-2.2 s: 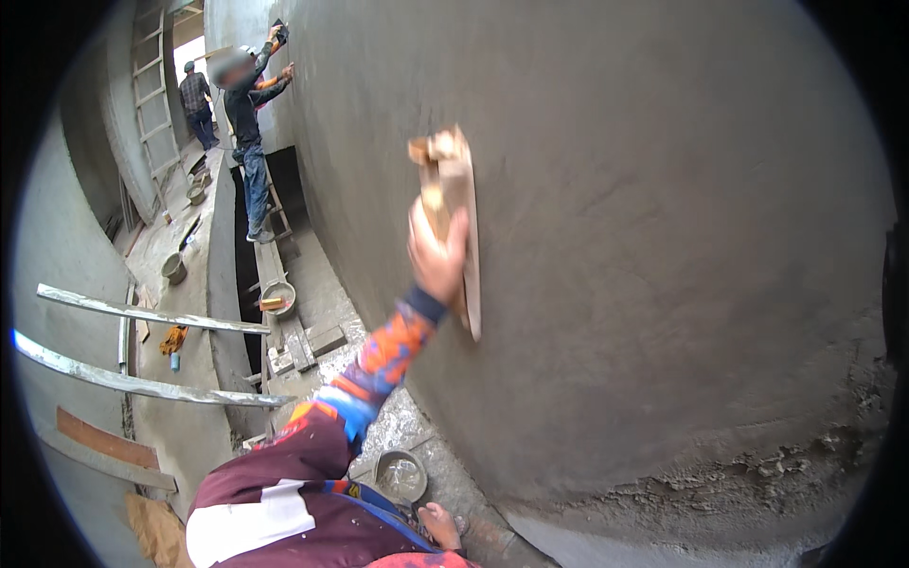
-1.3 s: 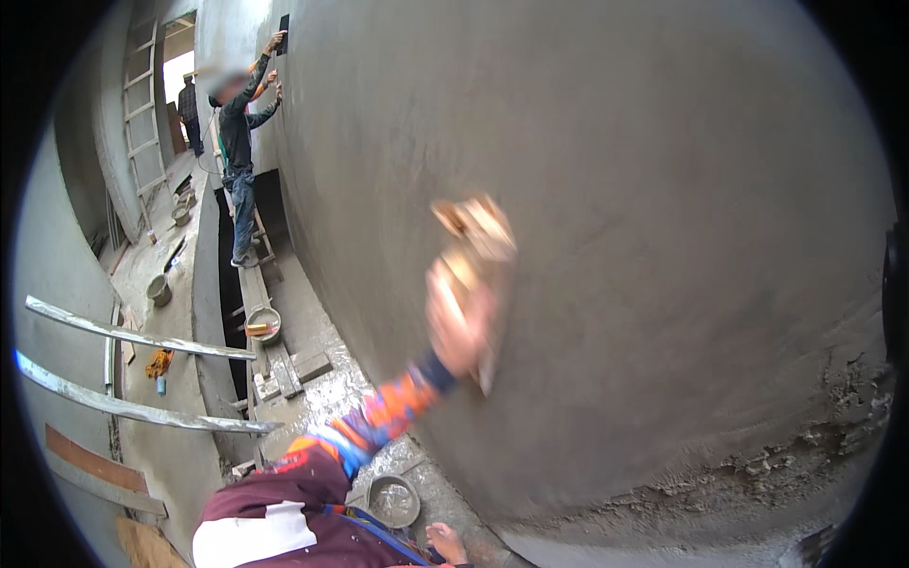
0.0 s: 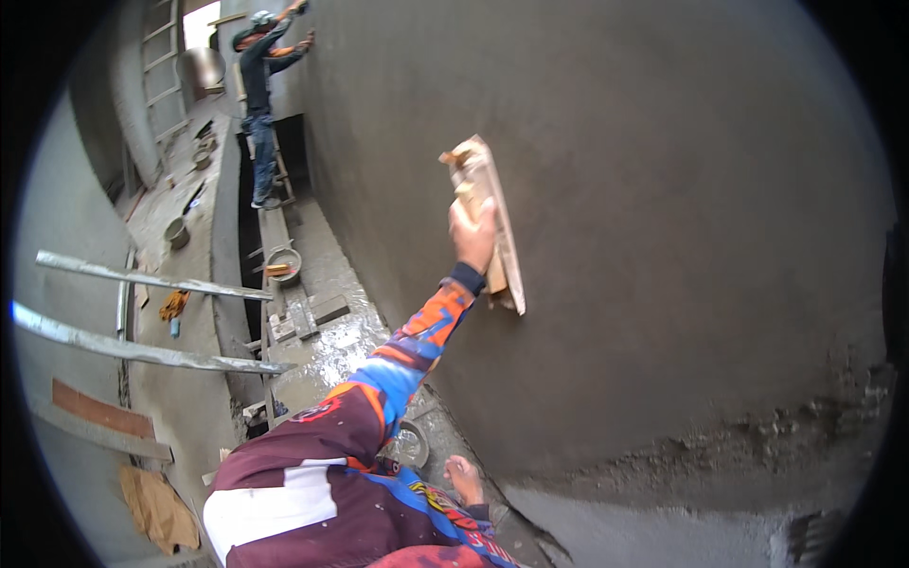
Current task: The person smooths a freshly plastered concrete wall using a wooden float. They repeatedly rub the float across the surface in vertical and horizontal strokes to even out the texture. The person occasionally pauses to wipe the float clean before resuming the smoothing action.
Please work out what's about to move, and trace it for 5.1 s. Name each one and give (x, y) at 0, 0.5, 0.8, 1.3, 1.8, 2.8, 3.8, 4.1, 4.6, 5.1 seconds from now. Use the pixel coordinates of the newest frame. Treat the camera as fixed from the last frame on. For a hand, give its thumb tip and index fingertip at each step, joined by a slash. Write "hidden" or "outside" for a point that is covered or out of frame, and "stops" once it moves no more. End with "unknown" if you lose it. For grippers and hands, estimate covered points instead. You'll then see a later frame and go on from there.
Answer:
paper-wrapped wooden float: (489, 216) (614, 181) (518, 264) (485, 221) (500, 193) (547, 368) (545, 385) (545, 384) (529, 373) (582, 349)
left hand: (496, 207)/(476, 202) (602, 209)/(581, 165) (525, 254)/(494, 236) (495, 208)/(471, 200) (509, 199)/(485, 182) (551, 371)/(533, 357) (535, 371)/(538, 372) (542, 377)/(545, 383) (539, 377)/(535, 372) (575, 379)/(556, 337)
right hand: (445, 461)/(448, 457) (444, 461)/(444, 458) (443, 454)/(440, 452) (445, 469)/(442, 467) (440, 473)/(436, 469) (548, 408)/(528, 389) (548, 394)/(532, 384) (544, 395)/(528, 386) (516, 417)/(505, 413) (475, 469)/(482, 467)

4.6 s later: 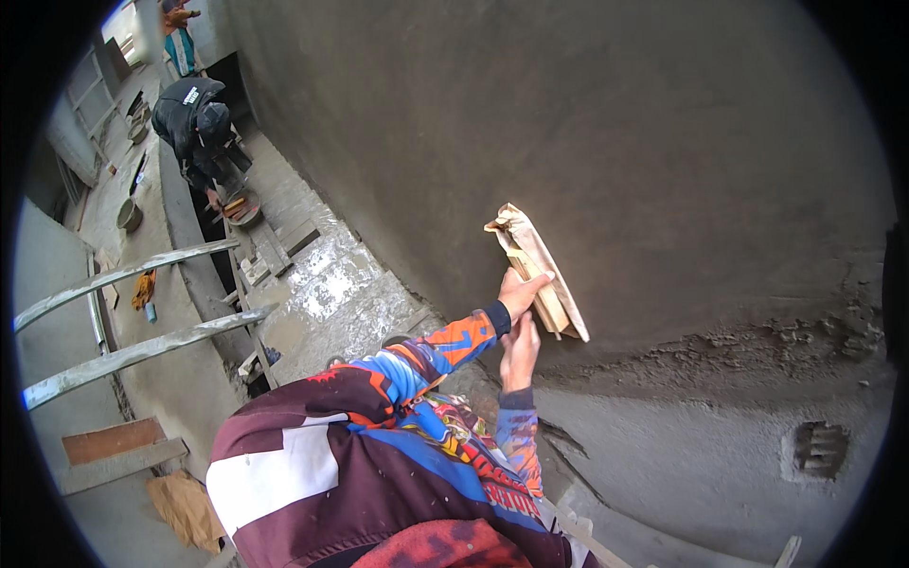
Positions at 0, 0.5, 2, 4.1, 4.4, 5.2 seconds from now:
paper-wrapped wooden float: (537, 270) (600, 243) (554, 103) (526, 281) (497, 294) (425, 291)
left hand: (549, 273)/(541, 268) (594, 275)/(573, 232) (564, 144)/(529, 92) (532, 293)/(507, 281) (504, 299)/(487, 280) (400, 284)/(434, 277)
right hand: (529, 317)/(516, 313) (490, 374)/(495, 370) (494, 395)/(492, 393) (498, 391)/(492, 390) (508, 380)/(501, 374) (477, 329)/(468, 314)

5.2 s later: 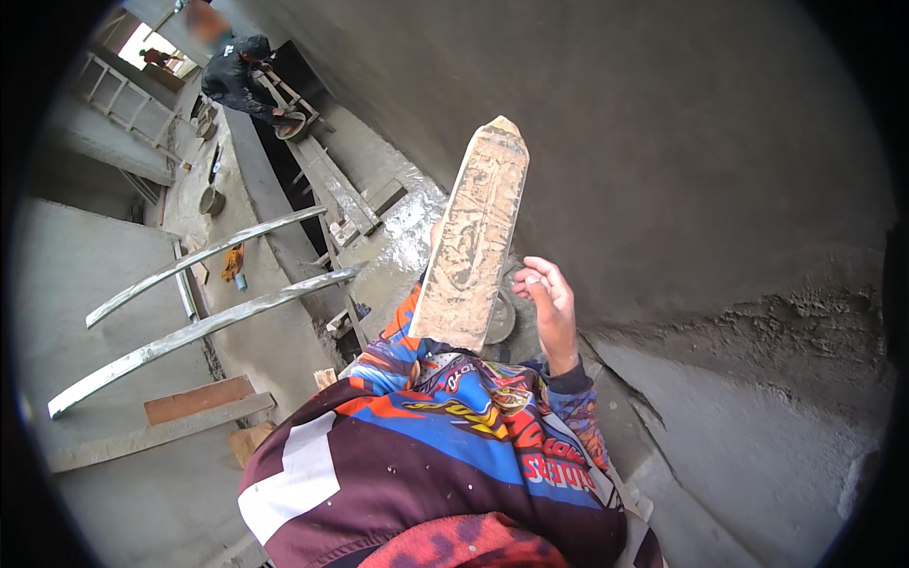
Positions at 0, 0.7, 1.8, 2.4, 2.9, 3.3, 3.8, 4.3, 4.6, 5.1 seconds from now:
paper-wrapped wooden float: (474, 237) (460, 230) (437, 206) (452, 222) (455, 198) (457, 200) (463, 190) (458, 167) (426, 103) (558, 117)
left hand: (447, 231)/(483, 223) (431, 233)/(469, 219) (402, 211)/(422, 171) (420, 239)/(446, 184) (461, 200)/(447, 179) (467, 207)/(450, 196) (468, 199)/(467, 195) (478, 173)/(484, 176) (474, 138)/(439, 114) (527, 292)/(503, 245)
right hand: (532, 278)/(525, 261) (511, 289)/(502, 276) (539, 275)/(542, 259) (487, 303)/(483, 278) (471, 296)/(469, 270) (471, 244)/(486, 206) (474, 215)/(476, 189) (478, 179)/(484, 166) (458, 129)/(470, 95) (520, 162)/(549, 119)

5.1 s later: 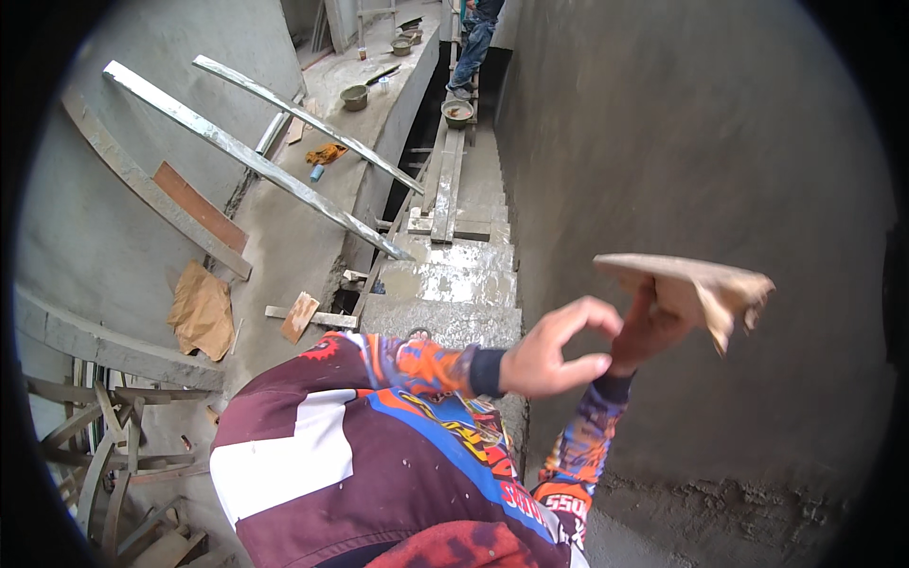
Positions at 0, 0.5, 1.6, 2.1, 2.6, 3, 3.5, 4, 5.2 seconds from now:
paper-wrapped wooden float: (689, 287) (639, 404) (563, 337) (593, 358) (612, 390) (644, 364) (610, 376) (579, 395) (587, 375)
left hand: (601, 366)/(614, 327) (440, 318)/(443, 314) (376, 244)/(377, 249) (405, 216)/(405, 219) (505, 187)/(501, 188) (507, 201)/(506, 201) (527, 209)/(524, 213) (525, 212)/(522, 214) (514, 213)/(508, 210)
right hand: (648, 292)/(681, 283) (646, 431)/(668, 412) (562, 333)/(585, 347) (597, 359)/(600, 373) (615, 392)/(606, 400) (641, 344)/(630, 372) (612, 366)/(598, 390) (581, 406)/(575, 406) (587, 360)/(571, 380)

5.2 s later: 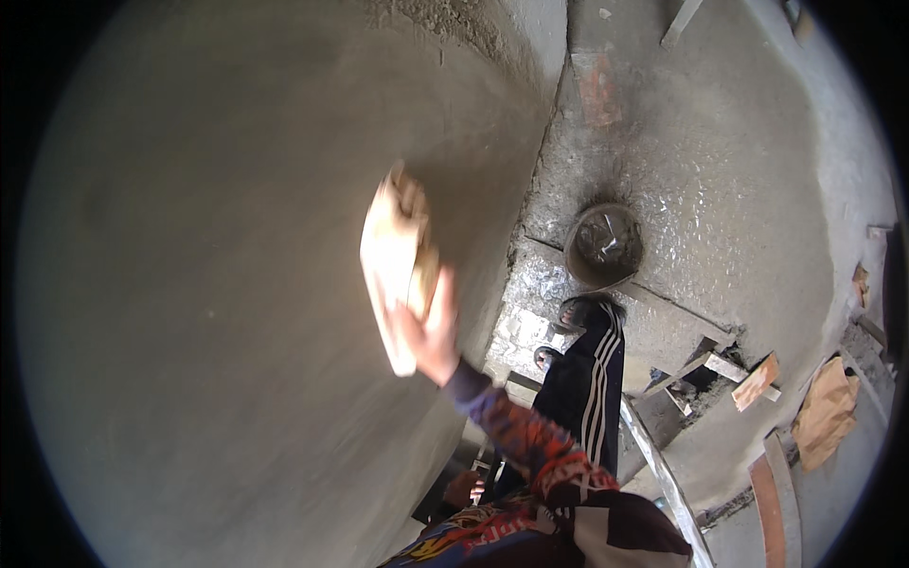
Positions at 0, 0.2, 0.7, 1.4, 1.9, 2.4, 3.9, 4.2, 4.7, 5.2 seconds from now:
paper-wrapped wooden float: (396, 267) (478, 231) (434, 254) (443, 242) (498, 243) (451, 253) (501, 210) (510, 211) (465, 239) (490, 167)
left hand: (471, 472)/(478, 472) (474, 475)/(478, 474) (503, 450)/(500, 442) (538, 407)/(507, 386) (523, 383)/(500, 367) (529, 396)/(509, 381) (521, 386)/(501, 371) (521, 386)/(501, 371) (518, 385)/(496, 370) (523, 375)/(499, 357)
right hand: (390, 304)/(433, 261) (486, 204)/(483, 206) (435, 269)/(459, 245) (442, 264)/(466, 240) (503, 228)/(503, 230) (465, 260)/(487, 245) (501, 202)/(505, 202) (512, 197)/(510, 201) (460, 258)/(481, 236) (488, 167)/(495, 160)

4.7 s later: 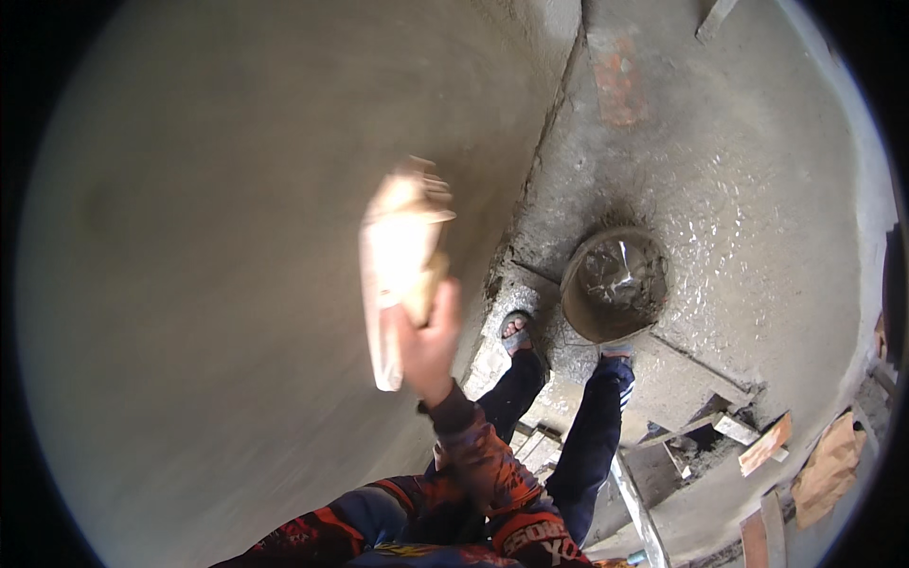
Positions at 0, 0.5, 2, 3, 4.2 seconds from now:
paper-wrapped wooden float: (402, 267) (460, 154) (420, 223) (371, 264) (437, 114)
right hand: (391, 298)/(428, 265) (455, 152)/(470, 144) (443, 221)/(455, 220) (368, 300)/(400, 256) (415, 143)/(448, 132)

